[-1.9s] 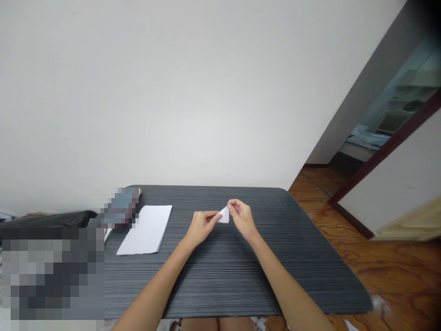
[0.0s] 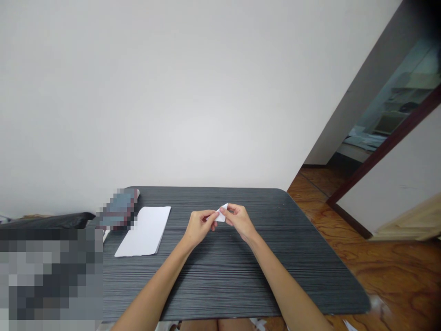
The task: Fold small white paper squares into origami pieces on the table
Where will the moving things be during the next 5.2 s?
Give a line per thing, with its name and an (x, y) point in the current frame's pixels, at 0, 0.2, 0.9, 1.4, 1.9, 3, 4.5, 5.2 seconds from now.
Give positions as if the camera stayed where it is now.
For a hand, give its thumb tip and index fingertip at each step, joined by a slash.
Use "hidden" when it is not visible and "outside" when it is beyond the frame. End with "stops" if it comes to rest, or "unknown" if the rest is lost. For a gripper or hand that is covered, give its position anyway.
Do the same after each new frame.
left hand: (218, 213)/(219, 226) (218, 214)/(224, 220) (219, 215)/(221, 212) (212, 212)/(215, 210) (217, 214)/(213, 208) (223, 221)/(222, 227) (219, 216)/(219, 207) (212, 212)/(216, 214)
right hand: (221, 209)/(220, 213) (223, 207)/(223, 214) (218, 212)/(215, 204) (223, 213)/(212, 203) (218, 212)/(219, 195) (222, 208)/(221, 212) (223, 210)/(220, 219) (222, 212)/(217, 217)

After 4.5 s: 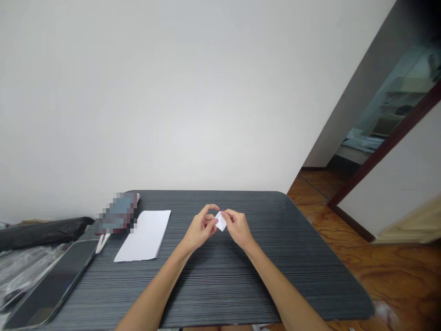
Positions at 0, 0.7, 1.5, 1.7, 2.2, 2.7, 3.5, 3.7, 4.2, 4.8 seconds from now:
left hand: (219, 220)/(219, 210) (213, 215)/(216, 217) (217, 219)/(219, 215) (215, 218)/(216, 214) (215, 221)/(216, 218) (217, 226)/(220, 222) (214, 217)/(216, 209) (214, 217)/(214, 206) (218, 220)/(218, 226) (214, 215)/(222, 217)
right hand: (223, 213)/(221, 223) (222, 215)/(217, 221) (227, 213)/(221, 210) (229, 213)/(224, 211) (228, 222)/(222, 221) (227, 225)/(220, 223) (226, 216)/(226, 206) (225, 216)/(225, 207) (220, 219)/(219, 214) (224, 213)/(219, 220)

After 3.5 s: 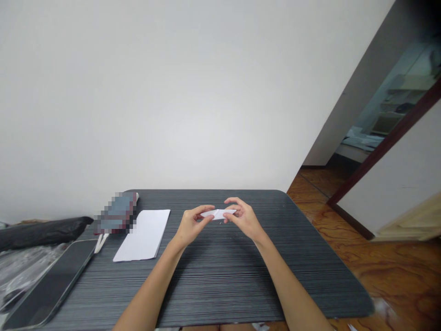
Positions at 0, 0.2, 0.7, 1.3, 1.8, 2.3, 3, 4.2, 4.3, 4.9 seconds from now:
small white origami boat: (218, 214) (218, 214) (216, 216) (217, 218) (217, 212) (217, 214) (259, 192) (256, 198) stops
left hand: (213, 216)/(215, 208) (213, 216)/(213, 205) (217, 219)/(217, 225) (213, 214)/(221, 216) (209, 211)/(210, 213) (207, 211)/(210, 214) (205, 211)/(210, 210) (160, 231)/(155, 227) (160, 231)/(156, 227) (153, 234)/(155, 235)
right hand: (225, 214)/(225, 205) (224, 215)/(224, 206) (219, 218)/(218, 213) (222, 212)/(218, 219) (226, 209)/(222, 215) (227, 215)/(227, 221) (270, 192)/(265, 193) (262, 194)/(259, 188) (260, 196)/(256, 190) (238, 209)/(232, 205)

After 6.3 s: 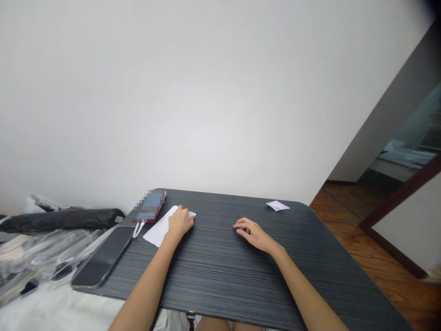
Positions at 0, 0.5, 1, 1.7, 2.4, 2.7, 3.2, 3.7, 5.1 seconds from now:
single white paper sheet: hidden hidden (168, 228) (226, 216) (239, 214) (241, 215) (241, 222) (242, 225) (234, 219)
left hand: (194, 216)/(188, 215) (194, 216)/(191, 215) (194, 218)/(194, 211) (224, 192)/(223, 188) (228, 204)/(231, 202) (224, 196)/(235, 204) (232, 215)/(237, 203) (236, 211)/(234, 209) (228, 204)/(226, 205)
right hand: (238, 231)/(232, 229) (240, 230)/(234, 230) (240, 231)/(234, 230) (234, 210)/(227, 209) (250, 210)/(243, 206) (255, 210)/(246, 208) (249, 213)/(244, 200) (246, 210)/(248, 210) (241, 218)/(236, 221)

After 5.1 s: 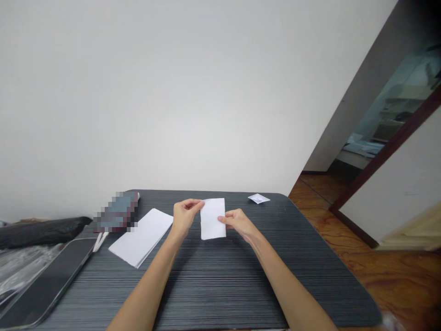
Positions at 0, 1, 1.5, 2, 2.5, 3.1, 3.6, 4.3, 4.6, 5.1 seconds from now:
single white paper sheet: (213, 219) (210, 215) (211, 233) (219, 233) (220, 209) (221, 216) (224, 221) (226, 226) stops
left hand: (206, 203)/(204, 204) (200, 202)/(198, 191) (209, 212)/(204, 216) (216, 218)/(217, 225) (211, 207)/(211, 208) (213, 209)/(216, 204) (214, 210)/(214, 217) (219, 213)/(220, 226) (222, 217)/(225, 228) (224, 220)/(222, 228)
right hand: (219, 217)/(216, 220) (218, 218)/(223, 228) (221, 223)/(223, 231) (227, 212)/(233, 223) (223, 210)/(218, 213) (229, 212)/(223, 212) (229, 216)/(222, 215) (221, 217)/(221, 224) (222, 214)/(224, 222) (223, 214)/(222, 222)

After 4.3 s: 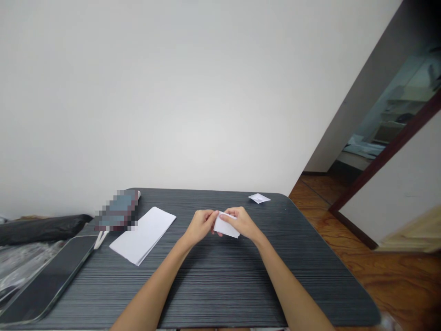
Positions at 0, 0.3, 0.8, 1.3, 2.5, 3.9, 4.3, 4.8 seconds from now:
single white paper sheet: (227, 225) (228, 223) (229, 226) (218, 222) (226, 214) stops
left hand: (220, 212)/(220, 225) (223, 216)/(225, 227) (224, 218)/(222, 227) (212, 207)/(206, 221) (217, 214)/(220, 212) (219, 211)/(219, 207) stops
right hand: (221, 216)/(222, 223) (222, 213)/(224, 221) (223, 213)/(222, 221) (223, 214)/(224, 225) (232, 215)/(227, 203) (228, 209)/(234, 209) (226, 211)/(231, 205) (225, 211)/(229, 198)

